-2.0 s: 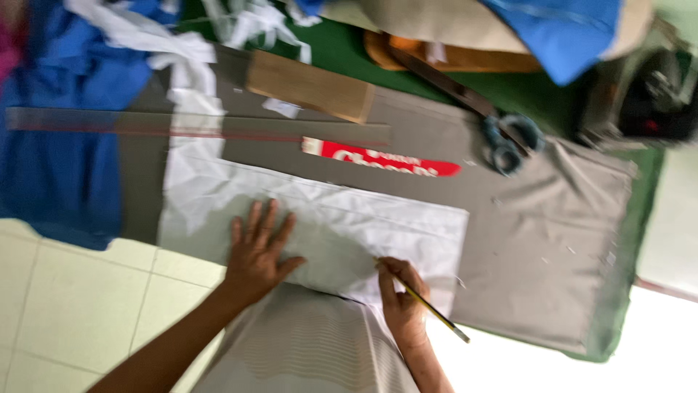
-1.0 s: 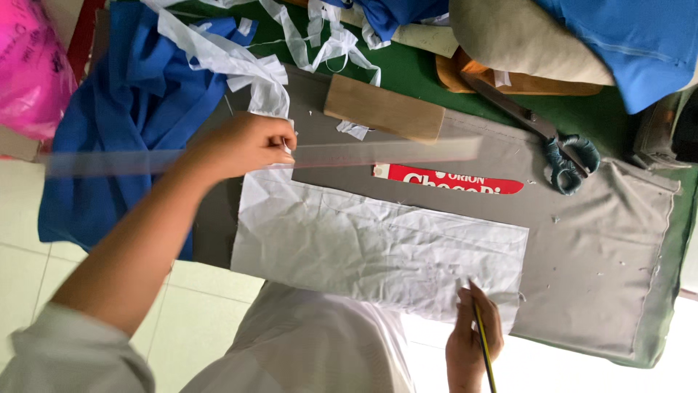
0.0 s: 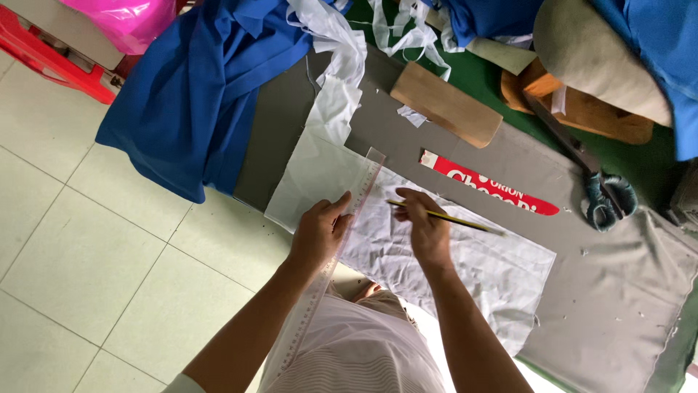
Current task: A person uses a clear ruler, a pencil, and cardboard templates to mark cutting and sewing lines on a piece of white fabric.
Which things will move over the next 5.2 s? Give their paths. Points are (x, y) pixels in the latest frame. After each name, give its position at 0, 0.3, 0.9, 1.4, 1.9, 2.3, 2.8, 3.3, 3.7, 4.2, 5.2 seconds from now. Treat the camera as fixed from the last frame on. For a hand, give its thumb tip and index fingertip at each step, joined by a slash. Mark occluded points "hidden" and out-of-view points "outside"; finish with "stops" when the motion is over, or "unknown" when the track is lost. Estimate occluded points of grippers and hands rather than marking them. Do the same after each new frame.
yellow and black pencil: (445, 217) (417, 208) (408, 229) (552, 391) (568, 379) (549, 330) (551, 329) (553, 329) (530, 233) (623, 350) (533, 277)
clear plastic ruler: (325, 267) (322, 269) (323, 270) (559, 212) (492, 351) (487, 346) (493, 347) (490, 199) (480, 187) (504, 170) (504, 170)
yellow-green cardboard template strip: (491, 50) (491, 50) (491, 50) (491, 50) (491, 50) (491, 50) (491, 50) (491, 50) (491, 50) (479, 127) (460, 255)
left hand: (351, 221)/(350, 200) (349, 224)/(350, 203) (349, 225)/(349, 203) (558, 126)/(554, 127) (531, 275)/(523, 266) (524, 273)/(512, 261) (526, 269)/(516, 261) (438, 183)/(425, 188) (384, 129)/(379, 128) (510, 77)/(510, 71) (440, 243)/(438, 234)
right hand: (410, 197)/(400, 193) (393, 194)/(390, 188) (376, 233)/(372, 236) (500, 361)/(555, 363) (565, 347)/(563, 327) (543, 298)/(543, 289) (559, 330)/(550, 319) (531, 311)/(544, 316) (516, 228)/(525, 221) (608, 297)/(577, 290) (516, 288)/(521, 301)

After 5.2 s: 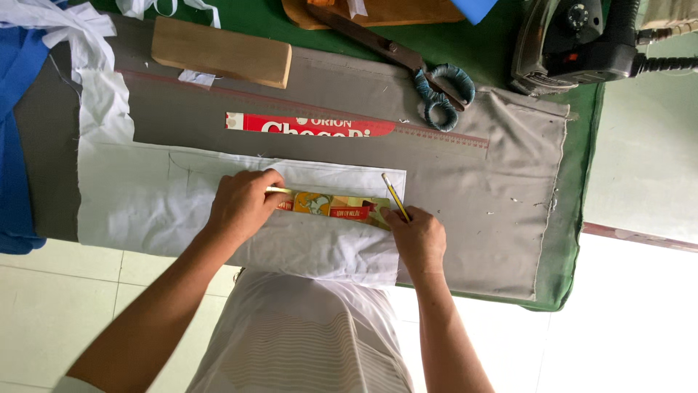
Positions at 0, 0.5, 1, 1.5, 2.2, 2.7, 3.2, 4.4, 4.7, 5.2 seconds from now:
yellow and black pencil: (398, 201) (402, 193) (404, 191) (405, 189) (403, 189) (484, 202) (435, 222) (428, 263) (425, 267) (419, 243)
left hand: (284, 204)/(280, 195) (323, 230)/(324, 214) (357, 253)/(349, 215) (332, 248)/(320, 213) (376, 247)/(369, 215) (387, 254)/(373, 215) (392, 262)/(383, 216) (386, 226)/(385, 220) stops
right hand: (383, 219)/(396, 228) (376, 213)/(396, 224) (379, 214)/(397, 224) (381, 214)/(398, 223) (381, 213)/(397, 221) (477, 184)/(438, 191) (403, 208)/(405, 203) (404, 240)/(403, 236) (402, 245)/(402, 240) (397, 218)/(397, 216)

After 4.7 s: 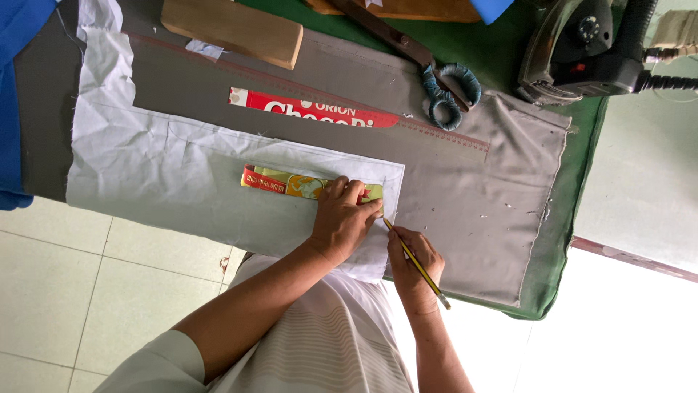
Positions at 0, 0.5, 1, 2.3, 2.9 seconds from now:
yellow and black pencil: (416, 262) (412, 237) (427, 254) (418, 196) (336, 176)
left hand: (380, 219)/(380, 210) (381, 215)/(381, 208) (382, 215)/(378, 206) (353, 231)/(357, 209) (322, 241)/(315, 211)
right hand: (395, 237)/(395, 233) (392, 210)/(392, 208) (401, 233)/(401, 231) (383, 190)/(384, 190) (304, 183)/(305, 179)

